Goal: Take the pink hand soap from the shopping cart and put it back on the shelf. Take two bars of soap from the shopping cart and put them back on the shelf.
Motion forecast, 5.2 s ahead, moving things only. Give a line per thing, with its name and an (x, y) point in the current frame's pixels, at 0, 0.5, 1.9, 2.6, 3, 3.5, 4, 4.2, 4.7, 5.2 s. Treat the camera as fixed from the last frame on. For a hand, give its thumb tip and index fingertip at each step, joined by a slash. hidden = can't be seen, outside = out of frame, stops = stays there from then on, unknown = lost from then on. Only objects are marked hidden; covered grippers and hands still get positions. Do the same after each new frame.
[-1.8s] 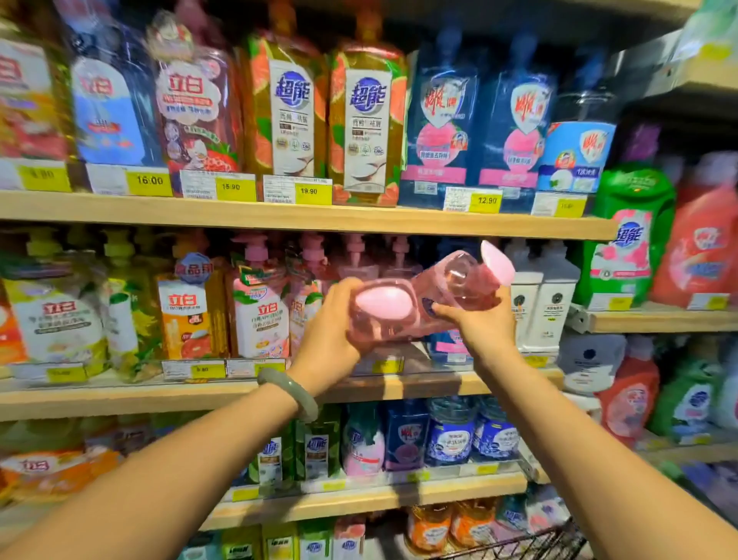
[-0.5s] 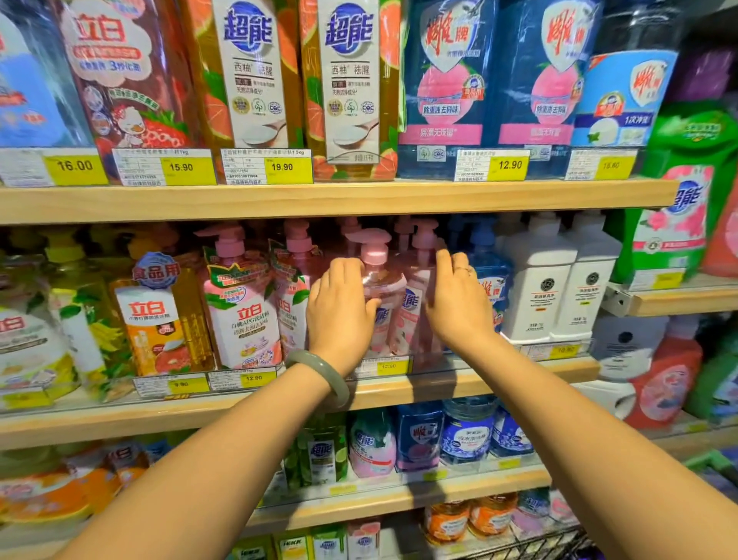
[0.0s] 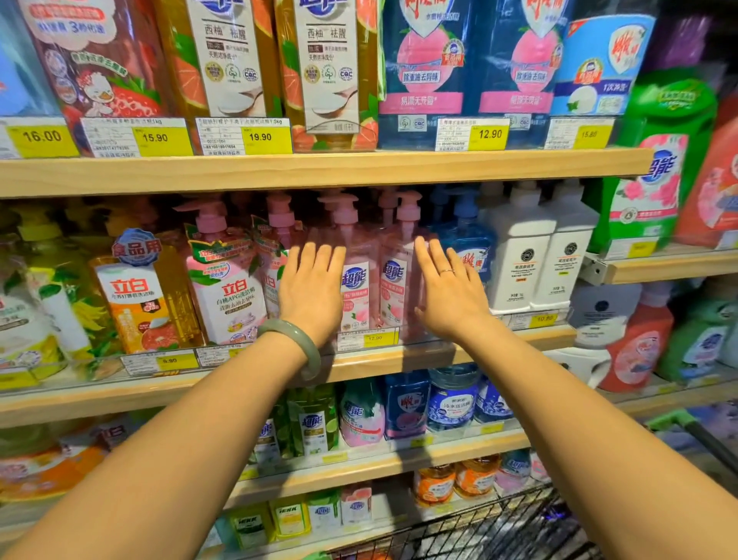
left hand: (338, 288)/(338, 243) (336, 549)/(321, 509) outside outside outside outside outside outside outside outside
right hand: (424, 302)/(422, 235) outside/(474, 528) outside outside outside outside outside outside outside outside

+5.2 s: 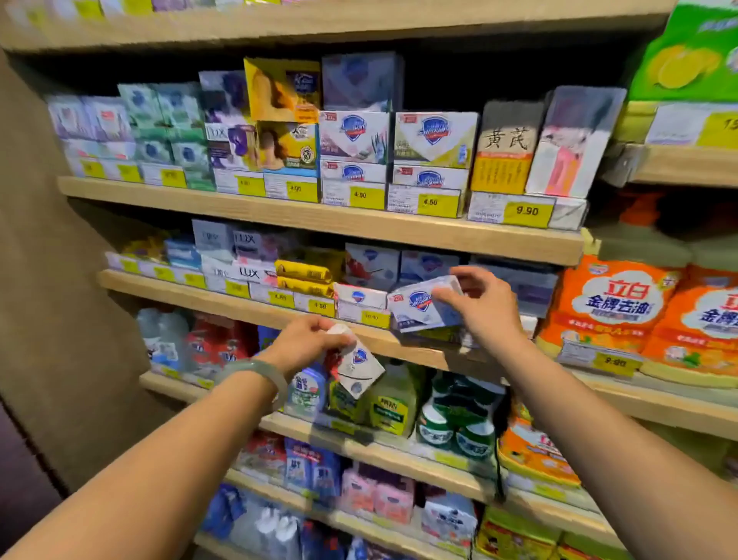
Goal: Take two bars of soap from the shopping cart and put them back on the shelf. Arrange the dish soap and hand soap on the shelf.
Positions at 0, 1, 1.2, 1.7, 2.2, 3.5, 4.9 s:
white and red soap box: (355, 361) (357, 264) (361, 266) (369, 263) (365, 266) stops
white and lavender soap box: (424, 304) (429, 283) (429, 283) (430, 280) stops
left hand: (354, 344)/(343, 343) (349, 265)/(338, 251) (345, 277)/(346, 258) (344, 307)/(363, 275) (331, 309)/(361, 270) (362, 311)/(373, 267) (576, 382)/(589, 342)
right hand: (432, 288)/(446, 275) (438, 276)/(454, 275) (440, 284)/(451, 273) (446, 327)/(433, 274) (447, 317)/(437, 278) (420, 329)/(424, 281) (661, 433)/(679, 401)

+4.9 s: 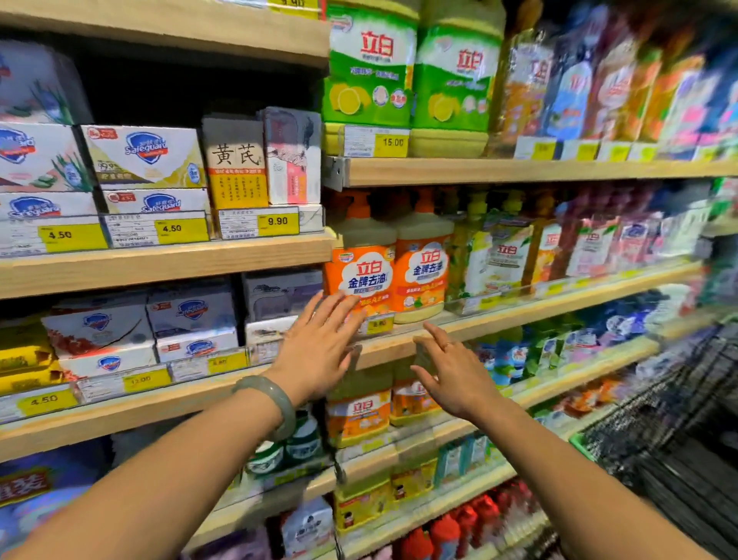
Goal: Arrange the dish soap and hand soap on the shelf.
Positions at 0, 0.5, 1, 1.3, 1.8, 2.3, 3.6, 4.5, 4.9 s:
left hand: (362, 352)/(361, 316) (508, 300)/(503, 263) (489, 270)/(489, 224) (499, 278)/(486, 224) (485, 290)/(478, 231) (453, 290)/(463, 235) (490, 281)/(490, 229) (546, 288)/(554, 254) (566, 281)/(579, 249)
right hand: (419, 362)/(421, 334) (537, 306)/(539, 284) (525, 272)/(535, 252) (515, 259)/(537, 255) (517, 257)/(534, 251) (523, 254)/(535, 251) (515, 234)/(511, 218) (578, 271)/(580, 251) (590, 262)/(600, 243)

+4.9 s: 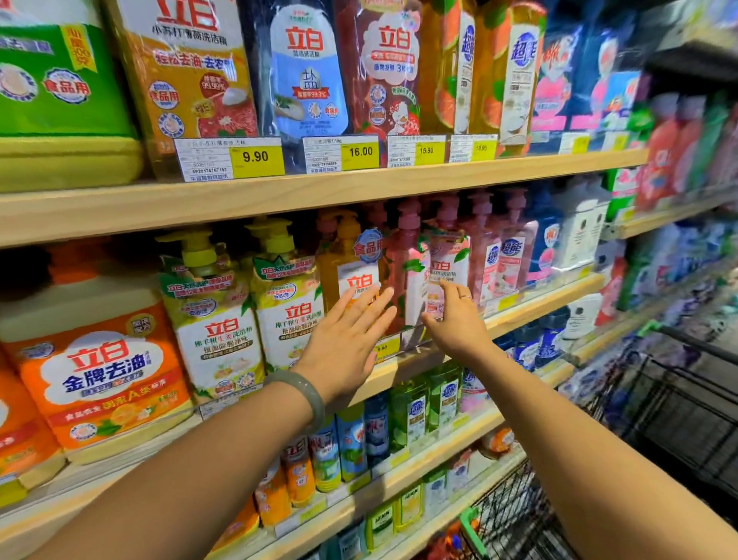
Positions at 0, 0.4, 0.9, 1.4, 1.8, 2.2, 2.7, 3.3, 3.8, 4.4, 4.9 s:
left hand: (379, 347)/(393, 299) (422, 322)/(437, 279) (422, 304)/(424, 249) (414, 309)/(417, 251) (428, 307)/(425, 247) (420, 315)/(420, 252) (419, 317)/(423, 252) (413, 322)/(422, 257) (440, 311)/(442, 261) (496, 284)/(499, 240) (501, 255)/(504, 219)
right hand: (422, 310)/(441, 279) (452, 273)/(476, 231) (437, 274)/(462, 253) (453, 263)/(459, 212) (440, 250)/(469, 249) (445, 253)/(479, 246) (450, 256)/(451, 231) (466, 301)/(443, 268) (471, 312)/(447, 274) (514, 254)/(532, 227) (508, 239)/(526, 234)

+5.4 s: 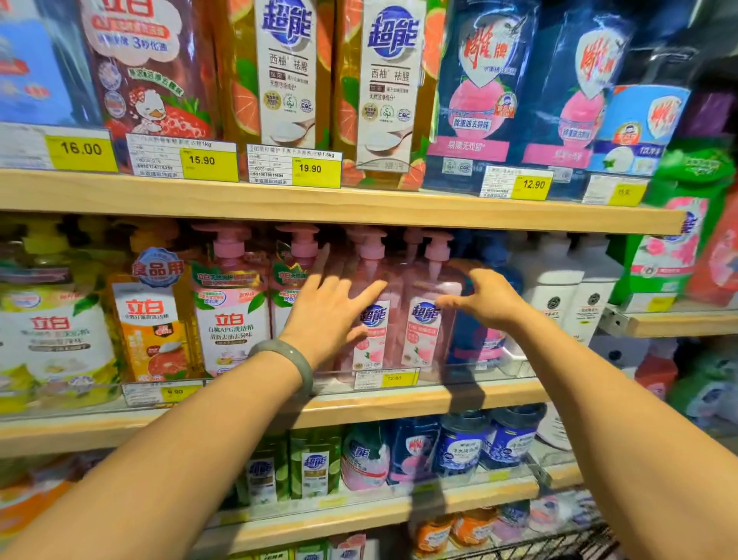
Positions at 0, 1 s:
pink hand soap pump bottle: (371, 318) (386, 323)
left hand: (374, 321)/(384, 268) (373, 338)/(383, 273)
right hand: (433, 300)/(444, 267) (419, 322)/(448, 280)

